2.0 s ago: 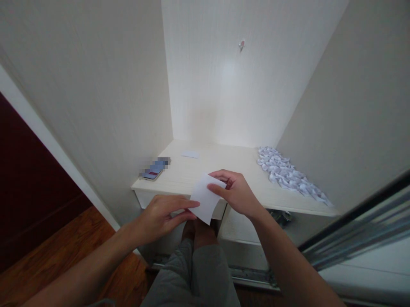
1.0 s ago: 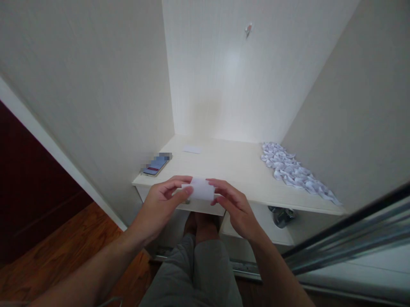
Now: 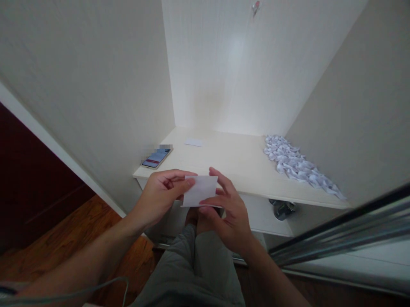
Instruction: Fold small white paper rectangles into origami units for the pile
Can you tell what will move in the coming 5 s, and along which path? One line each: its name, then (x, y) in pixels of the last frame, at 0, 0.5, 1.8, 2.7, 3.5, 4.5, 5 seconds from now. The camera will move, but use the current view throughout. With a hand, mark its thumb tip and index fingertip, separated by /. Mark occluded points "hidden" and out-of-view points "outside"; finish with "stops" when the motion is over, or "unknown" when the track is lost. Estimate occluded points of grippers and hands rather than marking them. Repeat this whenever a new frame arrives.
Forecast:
small white paper rectangle: (200, 190) (206, 191) (215, 201) (215, 204) (219, 204) (218, 206) (214, 210)
left hand: (196, 179)/(196, 177) (202, 190)/(202, 177) (209, 194)/(207, 184) (207, 194)/(206, 188) (209, 193)/(206, 189) (208, 195)/(206, 193) (207, 197)/(206, 192)
right hand: (201, 207)/(198, 207) (205, 190)/(204, 193) (224, 192)/(226, 186) (226, 195)/(227, 188) (230, 194)/(231, 190) (223, 196)/(223, 193) (210, 195)/(209, 204)

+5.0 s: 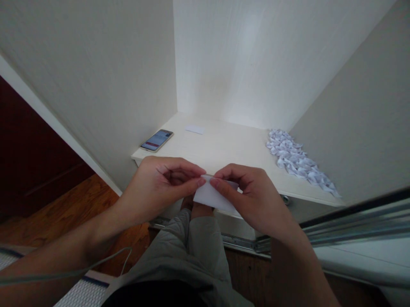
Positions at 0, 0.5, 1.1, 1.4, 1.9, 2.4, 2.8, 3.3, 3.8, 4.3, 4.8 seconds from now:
small white paper rectangle: (213, 194) (207, 187) (208, 180) (206, 185) (205, 190) (201, 195) (200, 196) (205, 188) (204, 192) (240, 179) (206, 207)
left hand: (207, 181)/(207, 176) (206, 177)/(204, 170) (203, 172)/(196, 162) (203, 178)/(199, 165) (199, 185)/(201, 173) (201, 186)/(204, 176) (202, 182)/(203, 166) (204, 179)/(210, 164) (201, 183)/(211, 167) (180, 185)/(185, 175) (191, 200)/(207, 200)
right hand: (211, 179)/(208, 187) (206, 174)/(204, 181) (212, 167)/(211, 172) (210, 173)/(208, 178) (211, 188)/(206, 189) (207, 192)/(201, 193) (207, 187)/(203, 189) (210, 180)/(206, 187) (206, 182)/(201, 188) (254, 170)/(251, 174) (204, 182)/(206, 191)

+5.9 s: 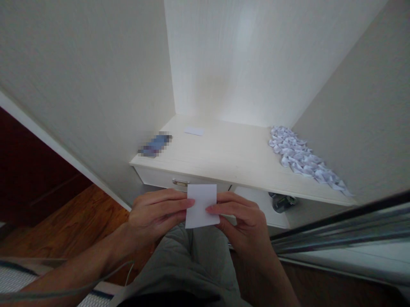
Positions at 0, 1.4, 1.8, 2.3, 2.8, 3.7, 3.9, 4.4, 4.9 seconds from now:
small white paper rectangle: (202, 206) (214, 193) (216, 197) (218, 199) (219, 199) (206, 199) (200, 196) (193, 194) (190, 192)
left hand: (188, 211)/(194, 206) (205, 190)/(202, 184) (208, 192)/(206, 187) (210, 194)/(209, 189) (208, 195)/(211, 189) (204, 193)/(208, 190) (198, 191)/(200, 196) (191, 190)/(192, 196) (190, 190)/(192, 196)
right hand: (210, 214)/(202, 212) (212, 196)/(222, 176) (214, 196)/(218, 188) (215, 197)/(216, 191) (214, 198)/(217, 191) (213, 192)/(209, 202) (206, 191)/(201, 199) (199, 192)/(193, 198) (196, 191)/(189, 196)

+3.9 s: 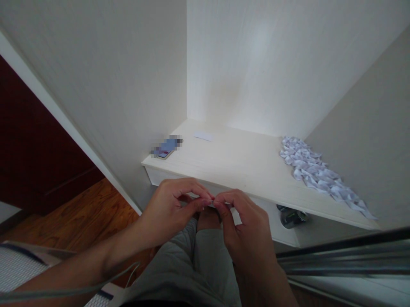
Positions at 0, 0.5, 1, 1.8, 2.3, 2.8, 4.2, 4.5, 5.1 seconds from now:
small white paper rectangle: (213, 204) (205, 200) (202, 199) (226, 213) (222, 216) (216, 211) (244, 200) (230, 196) (225, 218)
left hand: (210, 198)/(213, 204) (204, 196)/(205, 202) (202, 197)/(203, 203) (225, 212)/(227, 220) (226, 217)/(226, 222) (215, 208)/(215, 216) unknown
right hand: (218, 199)/(214, 206) (211, 199)/(204, 204) (209, 198)/(201, 203) (230, 210)/(223, 214) (228, 216)/(222, 221) (221, 207)/(215, 213) (253, 191)/(252, 195) (237, 196)/(238, 199) (234, 224)/(238, 209)

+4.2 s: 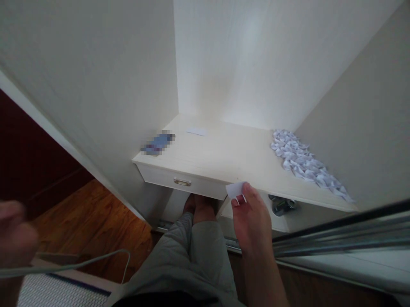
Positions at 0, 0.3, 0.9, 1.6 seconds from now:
small white paper rectangle: (236, 191) (223, 188) (218, 209) (222, 203)
right hand: (244, 182)/(244, 186) (229, 187)/(230, 191) (227, 214)/(230, 200) (223, 207)/(227, 190)

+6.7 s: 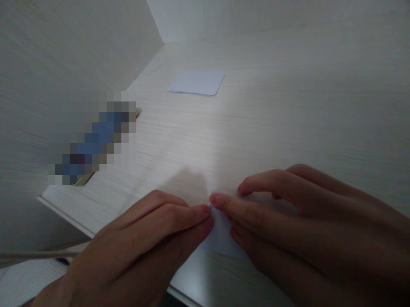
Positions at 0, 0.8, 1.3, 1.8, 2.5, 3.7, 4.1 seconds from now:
small white paper rectangle: (222, 232) (216, 229) (213, 228) (210, 231) (216, 245) (266, 256) (265, 283)

